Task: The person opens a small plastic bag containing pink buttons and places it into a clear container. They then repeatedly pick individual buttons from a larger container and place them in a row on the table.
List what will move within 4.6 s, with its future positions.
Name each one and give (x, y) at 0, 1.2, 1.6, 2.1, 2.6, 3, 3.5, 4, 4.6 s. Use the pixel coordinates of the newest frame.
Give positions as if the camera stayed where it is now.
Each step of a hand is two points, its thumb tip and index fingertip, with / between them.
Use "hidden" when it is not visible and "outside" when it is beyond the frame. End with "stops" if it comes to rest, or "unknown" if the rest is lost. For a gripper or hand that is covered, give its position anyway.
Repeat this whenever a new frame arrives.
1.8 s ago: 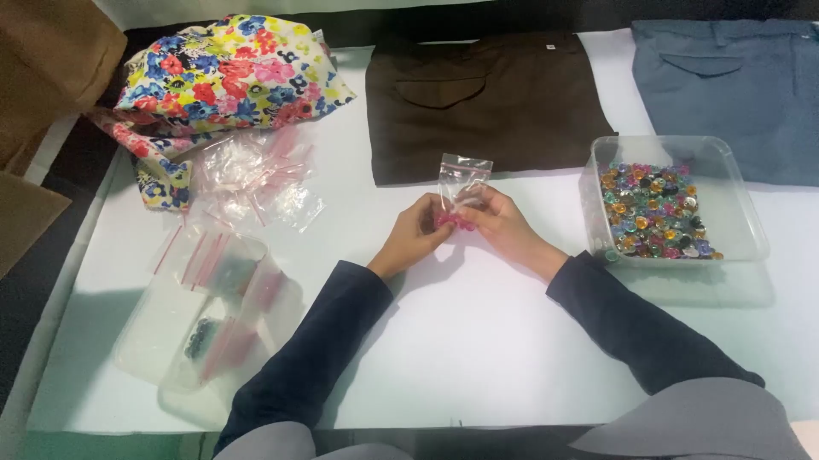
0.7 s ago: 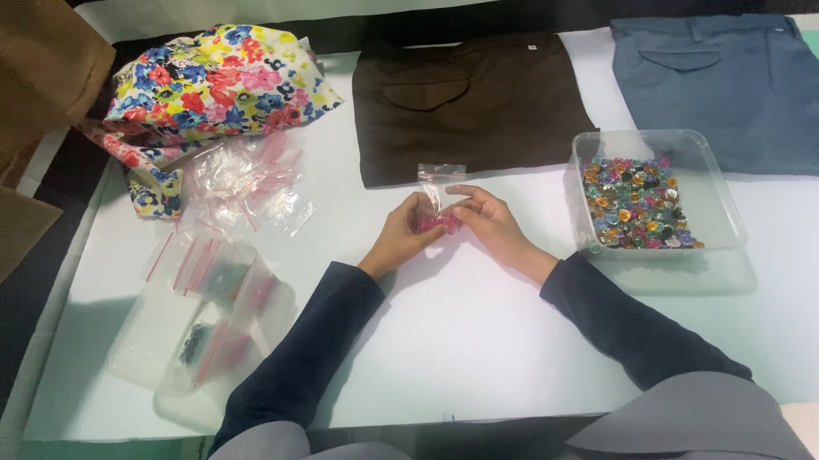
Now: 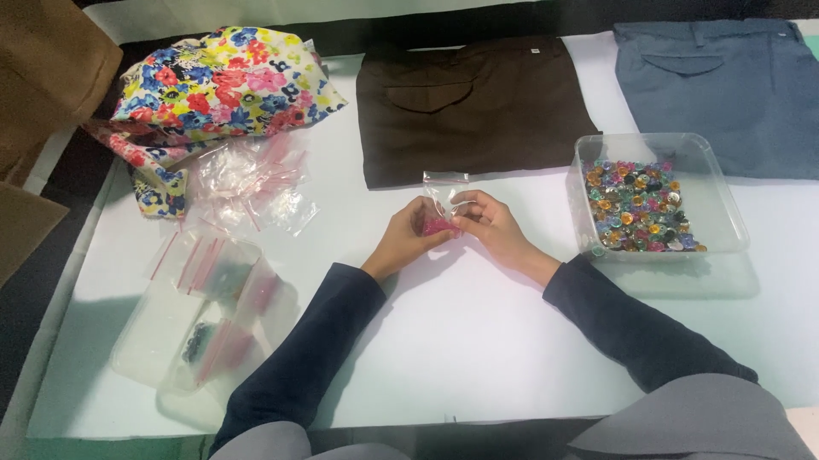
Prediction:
small zip bag of pink buttons: (443, 206) (449, 220) (449, 228) (444, 232) (447, 234) stops
left hand: (455, 237)/(441, 216) (435, 208)/(437, 214) (436, 203)/(437, 204) (426, 199)/(429, 203) (431, 200)/(432, 204) (441, 205)/(441, 210) (444, 209)/(445, 208) (439, 203)/(441, 204) (445, 208)/(444, 209)
right hand: (453, 225)/(449, 203) (460, 202)/(453, 203) (461, 198)/(463, 208) (456, 203)/(461, 214) (454, 201)/(458, 209) (446, 210)/(447, 206) stops

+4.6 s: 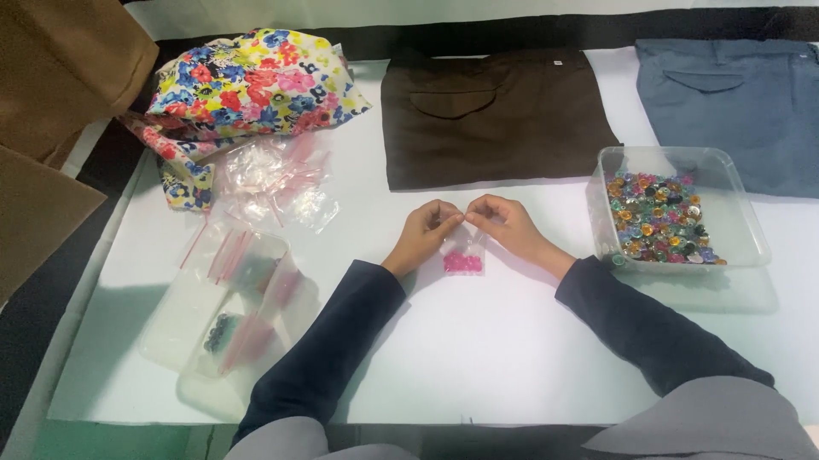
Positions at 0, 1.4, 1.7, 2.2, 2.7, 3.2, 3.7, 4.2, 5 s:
small zip bag of pink buttons: (463, 247) (433, 236) (337, 246) (245, 292) (258, 279) (247, 291) (219, 337) (234, 337) (227, 345)
left hand: (461, 215)/(460, 215) (428, 223)/(421, 226) (342, 248)/(327, 233) (165, 330)/(161, 324) (212, 311)/(215, 322) (198, 309)/(199, 297) (224, 328)/(209, 333) (224, 336)/(212, 347) (216, 369)/(218, 360)
right hand: (467, 216)/(465, 217) (448, 212)/(445, 212) (363, 206)/(353, 206) (266, 247)/(255, 246) (271, 237)/(259, 234) (263, 273)/(251, 273) (232, 303)/(215, 282) (265, 335)/(281, 321) (265, 362)/(239, 336)

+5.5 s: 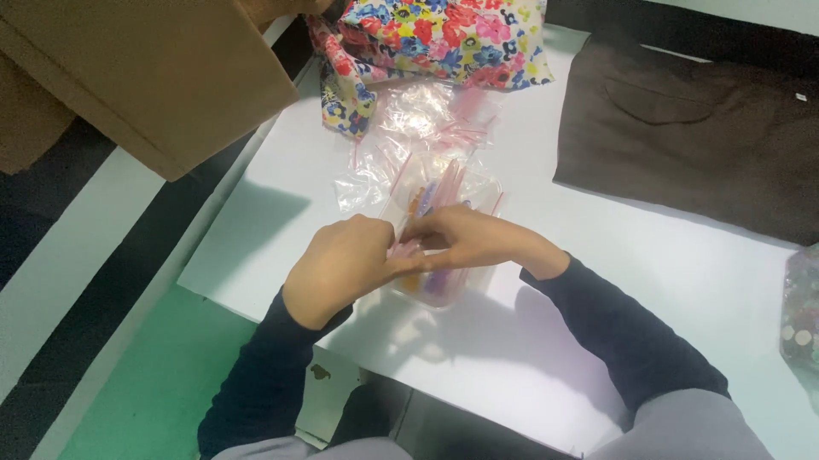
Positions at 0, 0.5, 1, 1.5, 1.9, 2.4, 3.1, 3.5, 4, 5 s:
left hand: (427, 260)/(383, 258) (373, 252)/(370, 251) (383, 239)/(372, 251) (390, 238)/(377, 256) (388, 237)/(371, 258) (388, 240)/(365, 238) (377, 237)/(362, 233) (390, 219)/(372, 214) (537, 254)/(532, 246) outside
right hand: (405, 272)/(396, 240) (463, 279)/(429, 246) (470, 276)/(448, 271) (464, 280)/(440, 269) (410, 274)/(431, 281) (425, 285)/(417, 287) (417, 287)/(411, 287) (415, 278)/(414, 273) (548, 235)/(549, 201) outside/(809, 369)

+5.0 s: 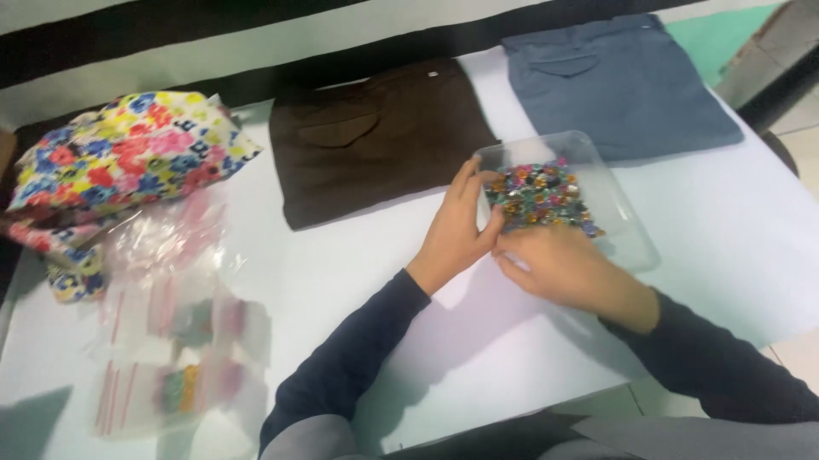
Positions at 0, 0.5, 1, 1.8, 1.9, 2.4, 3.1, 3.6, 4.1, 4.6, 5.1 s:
dark round button: hidden hidden hidden hidden hidden hidden hidden hidden hidden (543, 160) (416, 235)
left hand: (498, 206)/(495, 172) (536, 222)/(524, 173) (518, 207)/(513, 195) (526, 166)/(528, 160) (526, 166)/(529, 160) (531, 171)/(539, 154) (533, 183)/(531, 165) (530, 216)/(531, 199) (518, 208)/(519, 199) (537, 176)/(537, 154) (413, 248)/(413, 226)
right hand: (501, 257)/(503, 256) (537, 247)/(534, 183) (538, 229)/(527, 181) (561, 167)/(558, 161) (562, 170)/(559, 159) (567, 180)/(559, 165) (564, 180)/(551, 142) (564, 181)/(552, 155) (544, 207)/(539, 199) (540, 165)/(545, 155) (422, 240)/(420, 242)

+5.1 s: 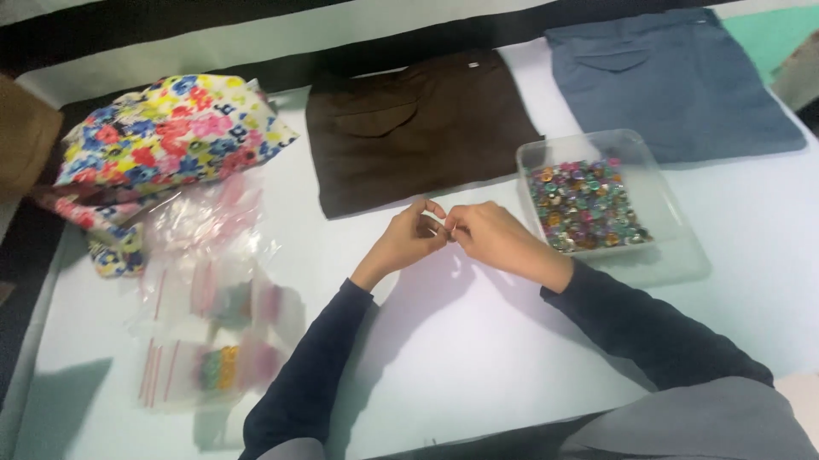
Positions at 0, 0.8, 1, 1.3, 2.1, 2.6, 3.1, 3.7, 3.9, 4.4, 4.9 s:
dark round button: (450, 229) (438, 236) (437, 235) stops
left hand: (445, 242)/(445, 220) (435, 238)/(432, 231) (436, 237)/(433, 231) (431, 235)/(430, 230) (435, 231)/(431, 218) (533, 208)/(532, 185) (573, 243)/(552, 183) (559, 213)/(551, 187) (559, 206)/(557, 178) (583, 188)/(574, 168) (579, 204)/(574, 194)
right hand: (455, 234)/(452, 236) (445, 231)/(440, 227) (438, 231)/(441, 228) (440, 229)/(441, 225) (448, 206)/(446, 201) (538, 173)/(543, 123) (578, 231)/(563, 177) (579, 204)/(568, 174) (588, 182)/(578, 163) (591, 183)/(578, 160) (592, 194)/(567, 168)

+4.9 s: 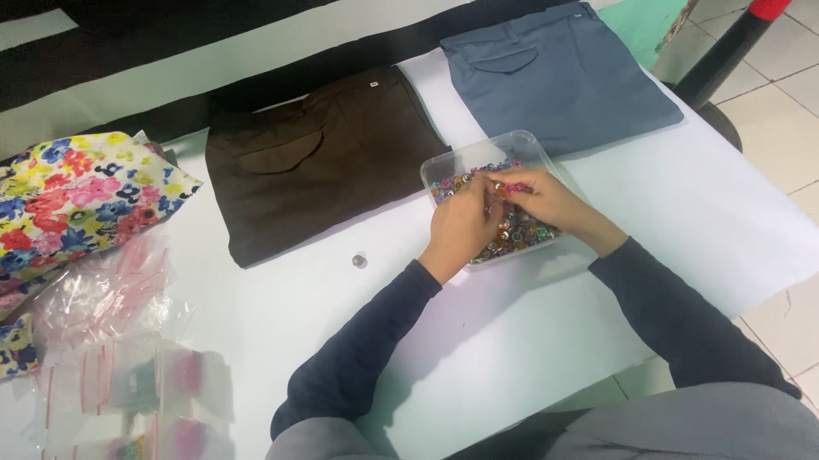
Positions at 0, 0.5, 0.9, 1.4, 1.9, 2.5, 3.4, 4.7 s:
dark round button: (360, 261) (360, 261) (360, 261) (360, 261) (360, 261) (366, 241) (370, 239) (359, 249)
dark round button: hidden hidden (490, 180) (387, 195) (338, 261) (356, 243) (357, 243) (341, 257)
left hand: (496, 206)/(490, 197) (488, 182)/(489, 177) (489, 185)/(492, 170) (376, 193)/(382, 183) (330, 261)/(331, 254) (346, 244)/(350, 239) (356, 252)/(353, 236) (486, 244)/(468, 187)
right hand: (506, 194)/(478, 172) (511, 192)/(488, 144) (495, 187)/(492, 179) (396, 208)/(385, 187) (351, 253)/(352, 227) (372, 244)/(368, 234) (373, 246)/(368, 233) (497, 248)/(473, 191)

